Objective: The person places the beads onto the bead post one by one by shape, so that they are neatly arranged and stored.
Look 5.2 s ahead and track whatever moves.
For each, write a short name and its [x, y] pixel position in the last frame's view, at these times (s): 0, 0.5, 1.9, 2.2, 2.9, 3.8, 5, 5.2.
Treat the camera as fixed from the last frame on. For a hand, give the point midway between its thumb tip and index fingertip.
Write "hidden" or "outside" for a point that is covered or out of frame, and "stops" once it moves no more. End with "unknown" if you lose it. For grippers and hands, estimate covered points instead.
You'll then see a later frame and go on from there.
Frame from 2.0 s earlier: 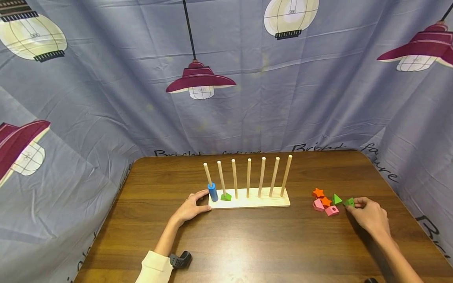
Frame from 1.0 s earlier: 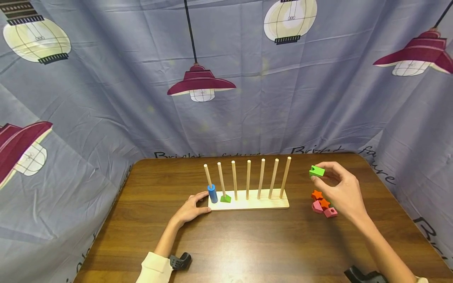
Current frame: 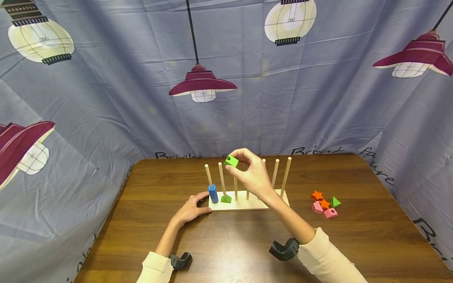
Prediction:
green triangle bead: [231, 161] [222, 160] [224, 189] [225, 194] stops
right hand: [232, 163] [222, 162] [228, 190] [229, 195] [230, 197] [256, 203] [344, 202] [344, 202]

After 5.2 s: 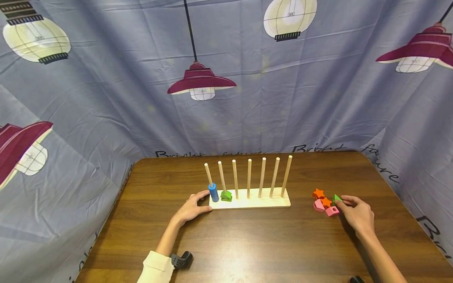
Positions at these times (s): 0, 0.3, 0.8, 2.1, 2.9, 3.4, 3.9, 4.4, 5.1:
green triangle bead: [337, 199] [339, 198] [339, 199] [302, 171] [237, 162] [219, 159] [220, 164] [222, 172] [225, 190]
right hand: [346, 200] [346, 200] [346, 199] [309, 173] [242, 163] [223, 160] [223, 164] [226, 171] [230, 192]

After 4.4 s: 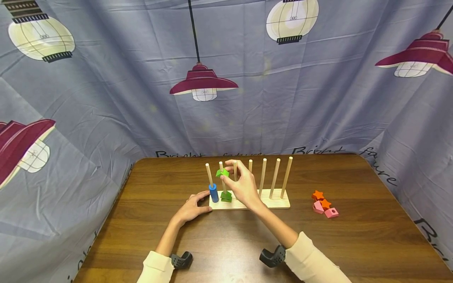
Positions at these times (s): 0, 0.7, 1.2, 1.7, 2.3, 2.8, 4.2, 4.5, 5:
green triangle bead: [222, 173] [225, 191] stops
pink pentagon bead: [331, 213] [331, 213] [331, 213] [331, 213] [330, 213] [330, 213] [282, 175] [255, 165] [234, 160]
right hand: [227, 171] [230, 193] [246, 199] [310, 194] [335, 213] [337, 216] [288, 177] [261, 166] [239, 160]

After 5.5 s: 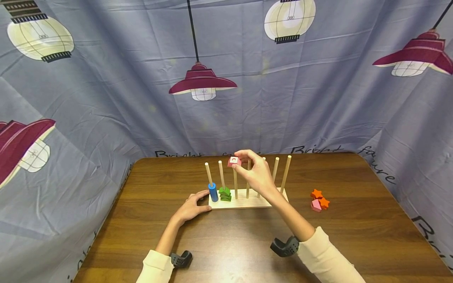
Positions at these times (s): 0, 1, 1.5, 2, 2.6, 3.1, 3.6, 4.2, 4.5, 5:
pink pentagon bead: [234, 162] [236, 193] [236, 196] stops
pink pentagon bead: [316, 205] [316, 205] [316, 205] [316, 205] [317, 204] [316, 205] [312, 206] [305, 202] [291, 204] [284, 203]
right hand: [238, 161] [242, 193] [244, 195] [274, 197] [324, 205] [318, 203] [314, 205] [309, 202] [296, 202] [285, 203]

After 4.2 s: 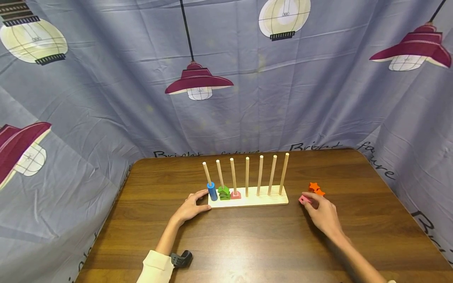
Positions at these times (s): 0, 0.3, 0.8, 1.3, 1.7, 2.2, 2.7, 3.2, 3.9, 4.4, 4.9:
pink pentagon bead: [304, 200] [290, 202] [283, 201] [268, 184] [247, 165] [234, 155] [232, 157] [232, 157] [233, 159] [233, 169] [235, 186]
right hand: [308, 199] [295, 199] [284, 200] [271, 186] [251, 166] [237, 155] [236, 158] [235, 158] [236, 160] [238, 170] [239, 187]

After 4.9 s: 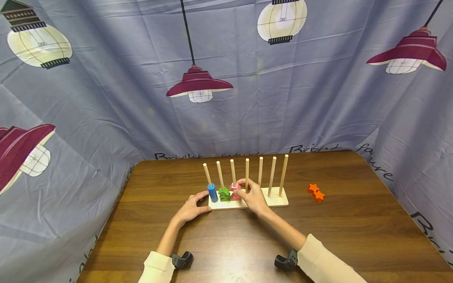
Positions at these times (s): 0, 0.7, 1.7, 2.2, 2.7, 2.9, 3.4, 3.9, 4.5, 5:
orange star bead: [319, 196] [319, 196] [319, 195] [319, 195] [321, 196] [321, 197] [316, 197] [299, 188] [281, 172] [261, 158]
right hand: [239, 188] [241, 195] [314, 191] [325, 194] [324, 197] [323, 198] [316, 197] [300, 189] [280, 173] [261, 159]

